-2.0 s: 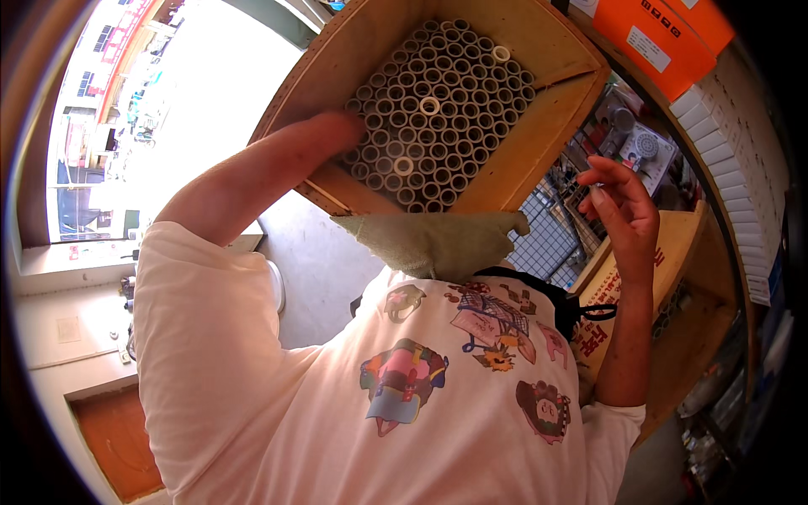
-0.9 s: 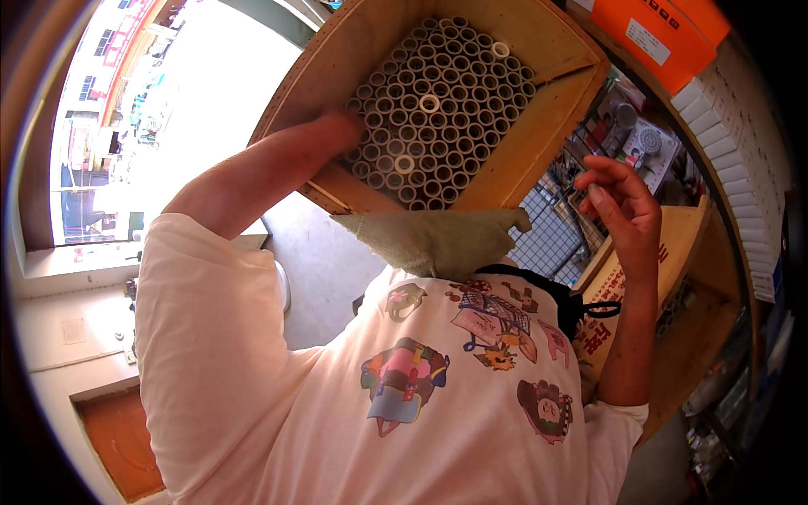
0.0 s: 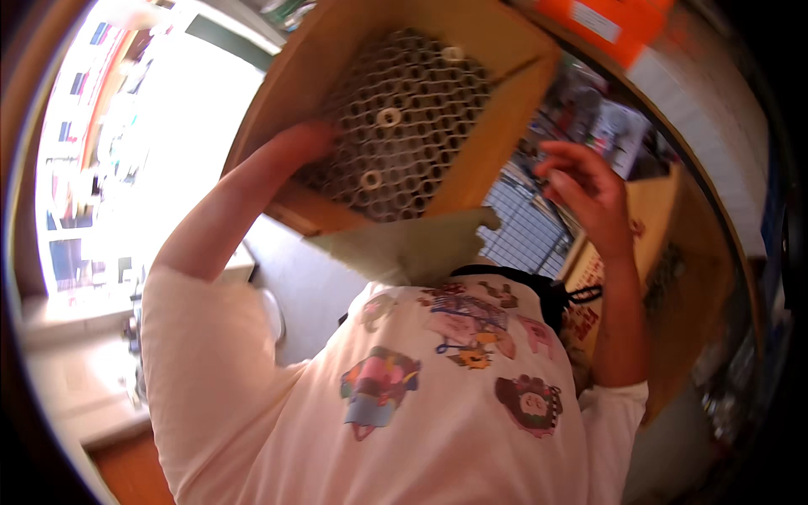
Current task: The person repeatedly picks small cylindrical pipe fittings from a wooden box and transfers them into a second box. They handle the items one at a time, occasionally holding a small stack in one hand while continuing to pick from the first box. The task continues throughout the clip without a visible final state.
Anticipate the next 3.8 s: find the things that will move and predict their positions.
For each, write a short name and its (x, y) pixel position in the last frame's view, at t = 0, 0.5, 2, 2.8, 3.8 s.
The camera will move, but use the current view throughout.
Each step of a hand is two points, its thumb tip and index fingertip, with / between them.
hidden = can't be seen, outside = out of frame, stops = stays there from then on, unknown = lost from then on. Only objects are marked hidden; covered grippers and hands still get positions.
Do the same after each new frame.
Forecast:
left hand: (336, 148)/(338, 142) (484, 164)/(485, 157) (509, 237)/(513, 229) (506, 244)/(511, 233) (507, 244)/(507, 234)
right hand: (556, 176)/(545, 148) (625, 188)/(615, 162) (660, 241)/(662, 248) (652, 256)/(655, 261) (652, 261)/(654, 259)

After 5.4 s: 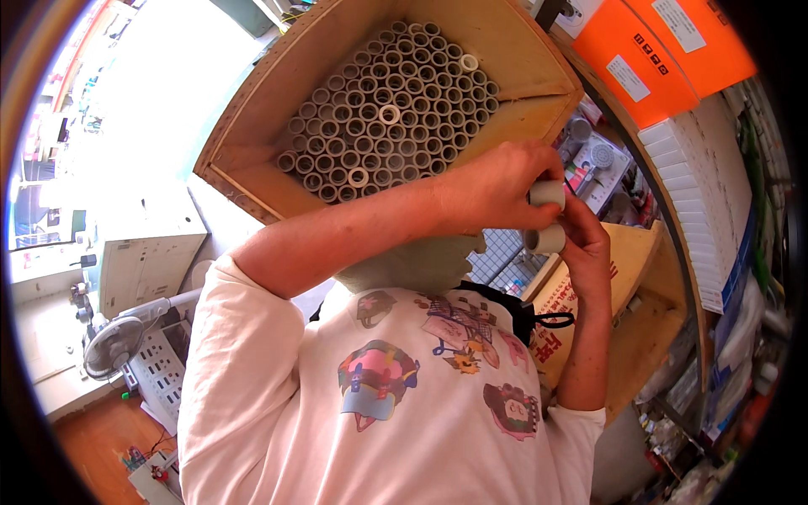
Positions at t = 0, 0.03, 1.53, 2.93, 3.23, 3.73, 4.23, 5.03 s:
short grey pipe coupling: (544, 239) (545, 236) (568, 231) hidden hidden (407, 73) hidden hidden
left hand: (550, 211)/(554, 183) (548, 201)/(551, 172) (310, 135)/(314, 129) (530, 240)/(550, 225) (538, 236)/(546, 224) (410, 83)/(422, 56) (331, 97)/(336, 92) (332, 104)/(333, 102)
right hand: (548, 232)/(554, 192) (549, 230)/(556, 189) (567, 229)/(570, 197) (548, 229)/(554, 193) (547, 226)/(554, 192) (564, 218)/(564, 190) stops

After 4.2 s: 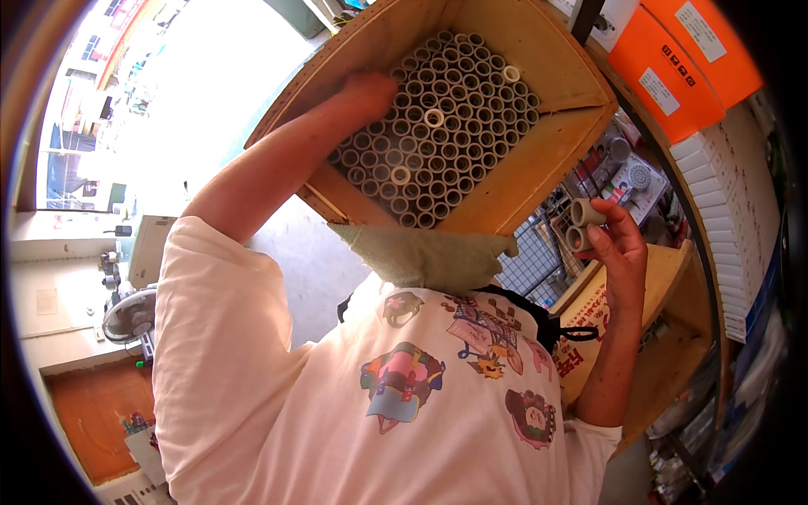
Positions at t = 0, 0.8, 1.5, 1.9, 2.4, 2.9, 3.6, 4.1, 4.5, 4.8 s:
short grey pipe coupling: (579, 239) (580, 237) (574, 241) (580, 234) (594, 230) (593, 231) (592, 219) (606, 213) (464, 61) hidden
left hand: (380, 97)/(385, 94) (380, 105)/(381, 103) (564, 228)/(566, 197) (570, 211)/(582, 187) (403, 73)/(409, 65) (381, 107)/(386, 105) (566, 216)/(568, 184) (599, 229)/(610, 199) (462, 67)/(473, 48) (403, 82)/(407, 78)
right hand: (594, 227)/(595, 201) (594, 225)/(596, 201) (587, 231)/(592, 201) (598, 226)/(609, 192) (612, 223)/(620, 190) (613, 223)/(618, 193) (607, 222)/(616, 187) (613, 219)/(627, 184) (632, 219)/(642, 188) (625, 221)/(633, 190)

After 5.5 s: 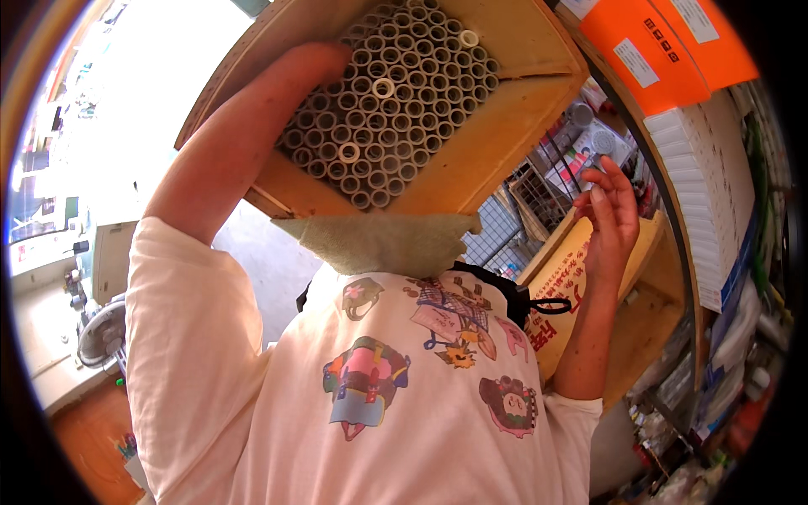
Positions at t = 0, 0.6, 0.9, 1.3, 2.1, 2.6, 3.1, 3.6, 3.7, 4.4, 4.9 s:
short grey pipe coupling: hidden hidden hidden hidden hidden hidden (672, 305) (641, 148) (599, 114) (422, 149) (398, 46)
short grey pipe coupling: hidden hidden hidden hidden hidden hidden hidden hidden hidden (426, 122) (442, 136)
short grey pipe coupling: hidden hidden hidden hidden hidden hidden (653, 314) (615, 169) (577, 138) (507, 149) (448, 162)
left hand: (335, 71)/(342, 57) (388, 49)/(403, 22) (397, 57)/(412, 34) (393, 57)/(406, 35) (391, 65)/(402, 43) (419, 86)/(427, 61) (455, 147)/(466, 124) (543, 105)/(541, 89) (527, 61)/(544, 82) (400, 113)/(447, 105) (415, 113)/(461, 118)
right hand: (596, 188)/(603, 160) (587, 185)/(590, 164) (664, 235)/(667, 214) (649, 316)/(652, 309) (603, 310)/(614, 300) (611, 311)/(621, 306) (661, 316)/(672, 310) (638, 173)/(650, 149) (601, 141)/(607, 114) (450, 160)/(432, 135) (423, 56)/(415, 40)

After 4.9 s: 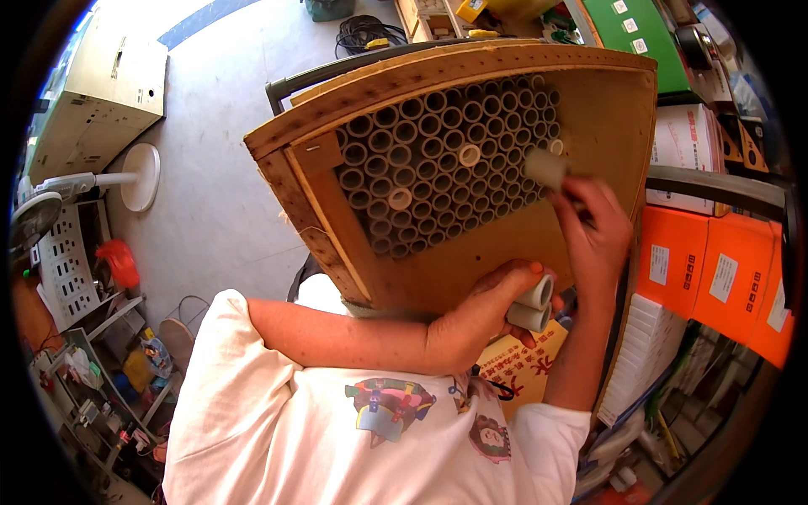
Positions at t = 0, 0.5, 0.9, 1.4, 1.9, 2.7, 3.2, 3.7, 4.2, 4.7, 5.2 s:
short grey pipe coupling: (535, 290) (539, 288) (532, 272) (529, 261) hidden hidden hidden hidden hidden hidden hidden
short grey pipe coupling: (529, 316) (532, 314) (527, 299) (521, 296) (527, 294) (526, 289) (565, 191) hidden hidden hidden hidden
left hand: (532, 261)/(552, 278) (531, 264)/(558, 278) (521, 243)/(549, 258) (508, 236)/(540, 252) (514, 236)/(548, 255) (506, 238)/(541, 247) (514, 245)/(548, 260) (524, 250)/(555, 268) (527, 256)/(556, 274) (528, 256)/(556, 278) (529, 262)/(555, 284)
right hand: (558, 198)/(566, 181) (475, 115)/(474, 100) (506, 144)/(506, 127) (534, 278)/(548, 234) (506, 100)/(518, 77) (540, 308)/(553, 262) (567, 204)/(580, 177) (509, 95)/(521, 74) (530, 104)/(526, 76) (529, 111)/(520, 82) (623, 298)/(627, 280)

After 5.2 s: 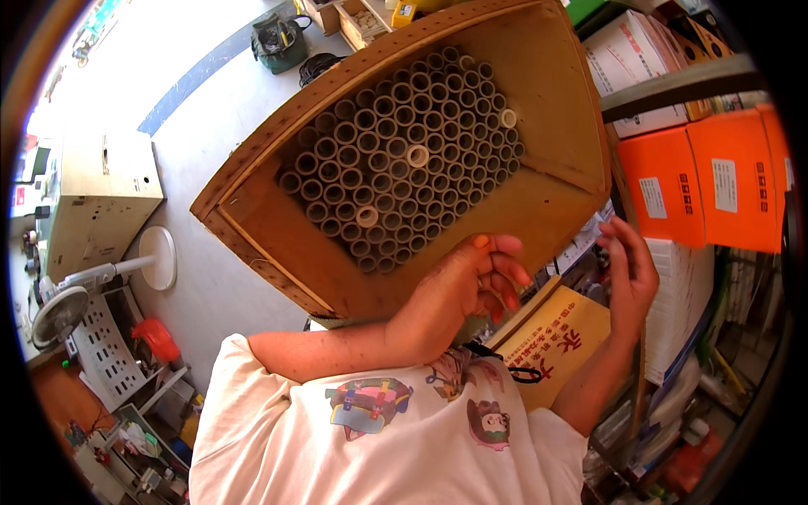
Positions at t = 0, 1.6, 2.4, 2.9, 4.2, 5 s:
short grey pipe coupling: hidden hidden hidden hidden (552, 312) (530, 318)
left hand: (477, 236)/(519, 250) (522, 282)/(532, 285) (525, 291)/(535, 293) (533, 303)/(546, 304) (553, 277)/(567, 286) (543, 273)/(558, 284)
right hand: (617, 242)/(615, 222) (599, 385)/(603, 378) (535, 379)/(538, 375) (540, 384)/(543, 380) (562, 314)/(574, 297) (563, 310)/(567, 297)

